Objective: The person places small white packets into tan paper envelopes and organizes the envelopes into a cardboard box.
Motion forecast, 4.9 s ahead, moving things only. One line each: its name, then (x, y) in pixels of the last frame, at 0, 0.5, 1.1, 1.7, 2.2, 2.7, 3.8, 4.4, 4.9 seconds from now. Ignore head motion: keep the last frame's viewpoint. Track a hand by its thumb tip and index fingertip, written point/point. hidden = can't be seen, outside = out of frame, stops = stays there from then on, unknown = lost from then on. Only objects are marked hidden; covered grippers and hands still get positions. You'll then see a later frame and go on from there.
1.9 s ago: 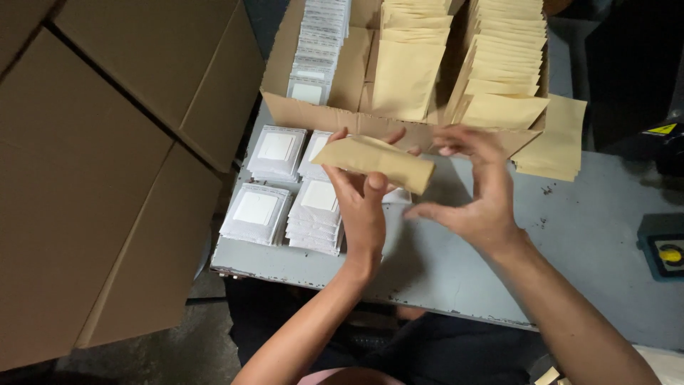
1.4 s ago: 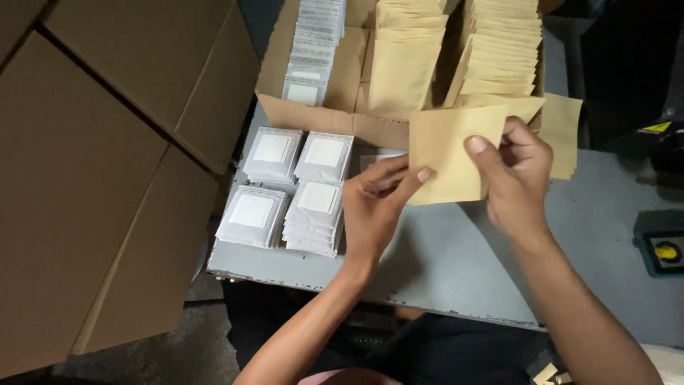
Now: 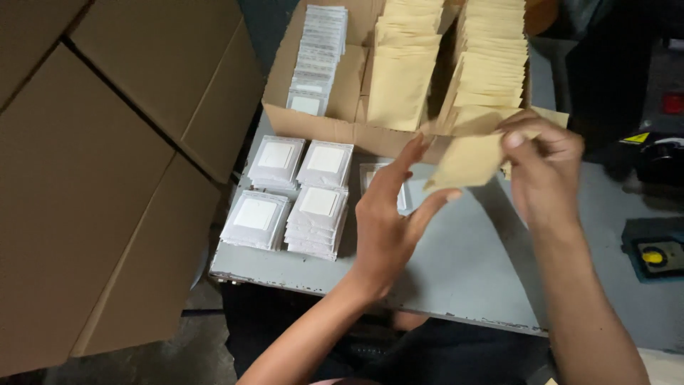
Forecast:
tan paper envelope: (470, 160) (443, 142) (397, 105) (395, 104) (399, 101) (400, 101) (409, 88) stops
tan paper envelope: (553, 120) (553, 120) (553, 120) (553, 120) (553, 120) (553, 120) (553, 120) (544, 141) (545, 142)
left hand: (457, 195)/(416, 139) (411, 127)/(409, 128) (356, 78)/(370, 82) (365, 93)/(360, 64) (390, 125)/(379, 115) (393, 122)/(402, 129) (441, 151)/(453, 131) (456, 172)/(460, 131) (454, 175)/(461, 130)
right hand: (504, 133)/(504, 141) (478, 124)/(484, 121) (425, 83)/(430, 78) (425, 84)/(425, 85) (422, 81)/(424, 78) (448, 78)/(431, 77) (523, 181)/(526, 146) (543, 162)/(538, 155) (545, 157)/(552, 154)

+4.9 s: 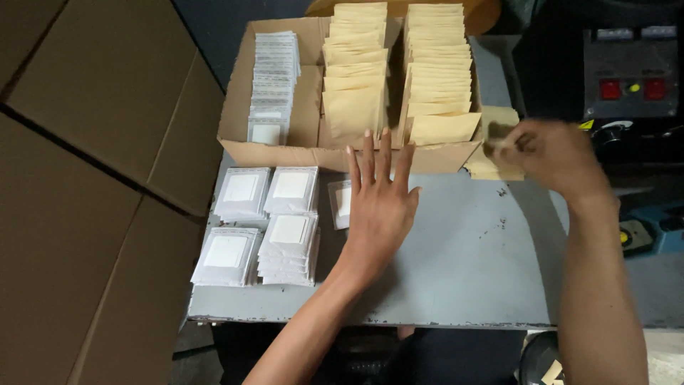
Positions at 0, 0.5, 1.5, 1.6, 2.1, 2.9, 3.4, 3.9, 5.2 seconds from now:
tan paper envelope: (496, 141) (451, 148) (421, 148) (418, 146) (411, 149) (401, 155) (400, 153) (404, 156) (425, 152)
left hand: (413, 186)/(410, 145) (426, 179)/(372, 119) (384, 156)/(380, 169) (379, 155)/(384, 155) (372, 151)/(377, 162) (361, 151)/(364, 156) (383, 158)/(374, 151) (385, 166)/(377, 164) (370, 155)/(362, 134)
right hand: (499, 156)/(505, 151) (484, 137)/(497, 121) (457, 147)/(470, 134) (456, 145)/(464, 135) (450, 152)/(467, 121) (430, 163)/(443, 157) (438, 159)/(442, 150) (443, 159)/(437, 159) (469, 141)/(460, 151)

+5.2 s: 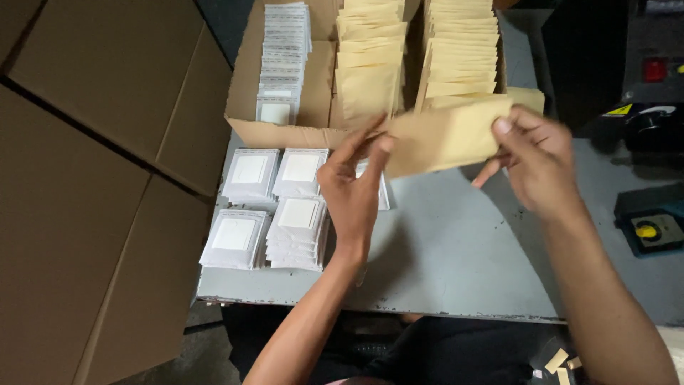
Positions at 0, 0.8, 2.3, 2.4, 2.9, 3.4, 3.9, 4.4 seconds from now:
tan paper envelope: (447, 137) (439, 128) (336, 126) (337, 127) (324, 130) (316, 129) (351, 135) (367, 139)
small white packet: (379, 186) (379, 186) (379, 186) (379, 186) (366, 188) (430, 152) (434, 164) (447, 162)
left hand: (389, 140)/(380, 117) (398, 147)/(332, 94) (365, 136)/(287, 101) (364, 138)/(286, 102) (349, 137)/(274, 110) (335, 138)/(270, 138) (378, 147)/(308, 114) (395, 147)/(315, 113)
right hand: (497, 126)/(485, 136) (466, 176)/(478, 148) (373, 221)/(364, 187) (373, 224)/(357, 188) (396, 198)/(369, 190) (431, 167)/(443, 149) (433, 157)/(444, 162) (438, 158)/(448, 156)

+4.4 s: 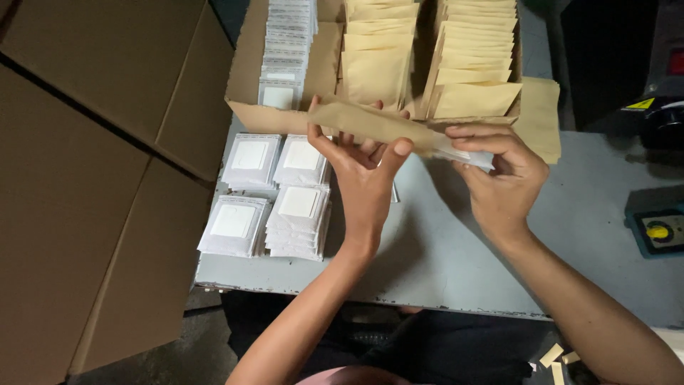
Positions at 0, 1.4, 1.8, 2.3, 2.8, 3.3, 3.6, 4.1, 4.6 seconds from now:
tan paper envelope: (374, 127) (401, 138) (493, 103) (416, 113) (465, 144) (452, 170) (494, 126) (520, 121) (444, 174)
left hand: (404, 137)/(319, 98) (410, 158)/(357, 109) (402, 135)/(421, 118) (384, 129)/(378, 117) (442, 148)/(433, 135) (420, 141)/(427, 142) (457, 187)/(456, 175) (457, 175)/(468, 182) (420, 172)/(421, 178)
right hand: (447, 150)/(459, 148) (425, 171)/(494, 129) (523, 116)/(524, 103) (446, 151)/(444, 154) (485, 122)/(485, 109) (482, 124)/(499, 160) (559, 90)/(541, 97) (585, 83)/(569, 115) (479, 141)/(489, 141)

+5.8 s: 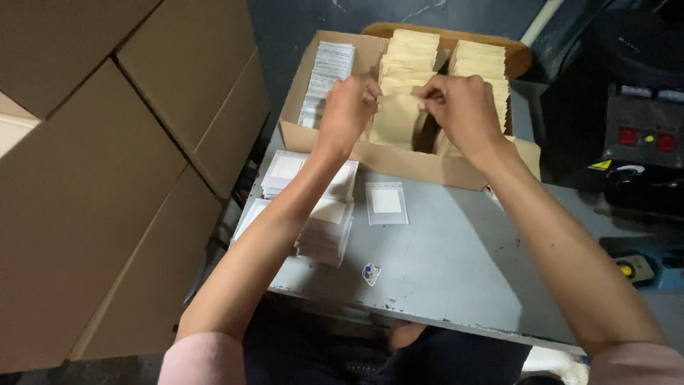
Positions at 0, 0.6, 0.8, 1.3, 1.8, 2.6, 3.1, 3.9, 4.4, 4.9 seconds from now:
tan paper envelope: (526, 158) (526, 158) (526, 158) (526, 158) (526, 158) (526, 158) (528, 158) (478, 140) (474, 139) (473, 147)
left hand: (375, 107)/(379, 97) (375, 110)/(367, 96) (377, 112)/(366, 96) (405, 134)/(403, 107) (456, 152)/(456, 151) (447, 161)/(452, 140) (449, 164)/(452, 139) (460, 148)/(446, 126) (438, 142)/(443, 149) (448, 138)/(433, 115)
right hand: (426, 107)/(418, 100) (427, 111)/(422, 99) (428, 107)/(429, 98) (567, 91)/(548, 63) (526, 169)/(525, 157) (524, 177)/(527, 167) (519, 182)/(522, 175) (497, 151)/(511, 120) (488, 162)/(509, 125) (502, 148)/(502, 154)

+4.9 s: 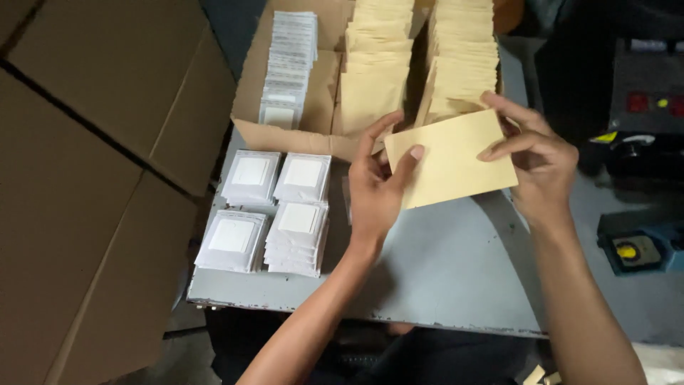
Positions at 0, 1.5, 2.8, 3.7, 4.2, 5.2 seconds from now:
tan paper envelope: (451, 158) (467, 134) (439, 139) (434, 148) (431, 147) (426, 157)
left hand: (419, 147)/(401, 116) (436, 156)/(434, 157) (408, 145)/(404, 141) (398, 138)/(394, 159) (399, 142)/(393, 155) (436, 162)/(422, 160)
right hand: (487, 154)/(487, 160) (459, 154)/(473, 137) (487, 142)/(500, 121) (466, 159)/(493, 150) (463, 158)/(479, 148) (457, 166)/(464, 163)

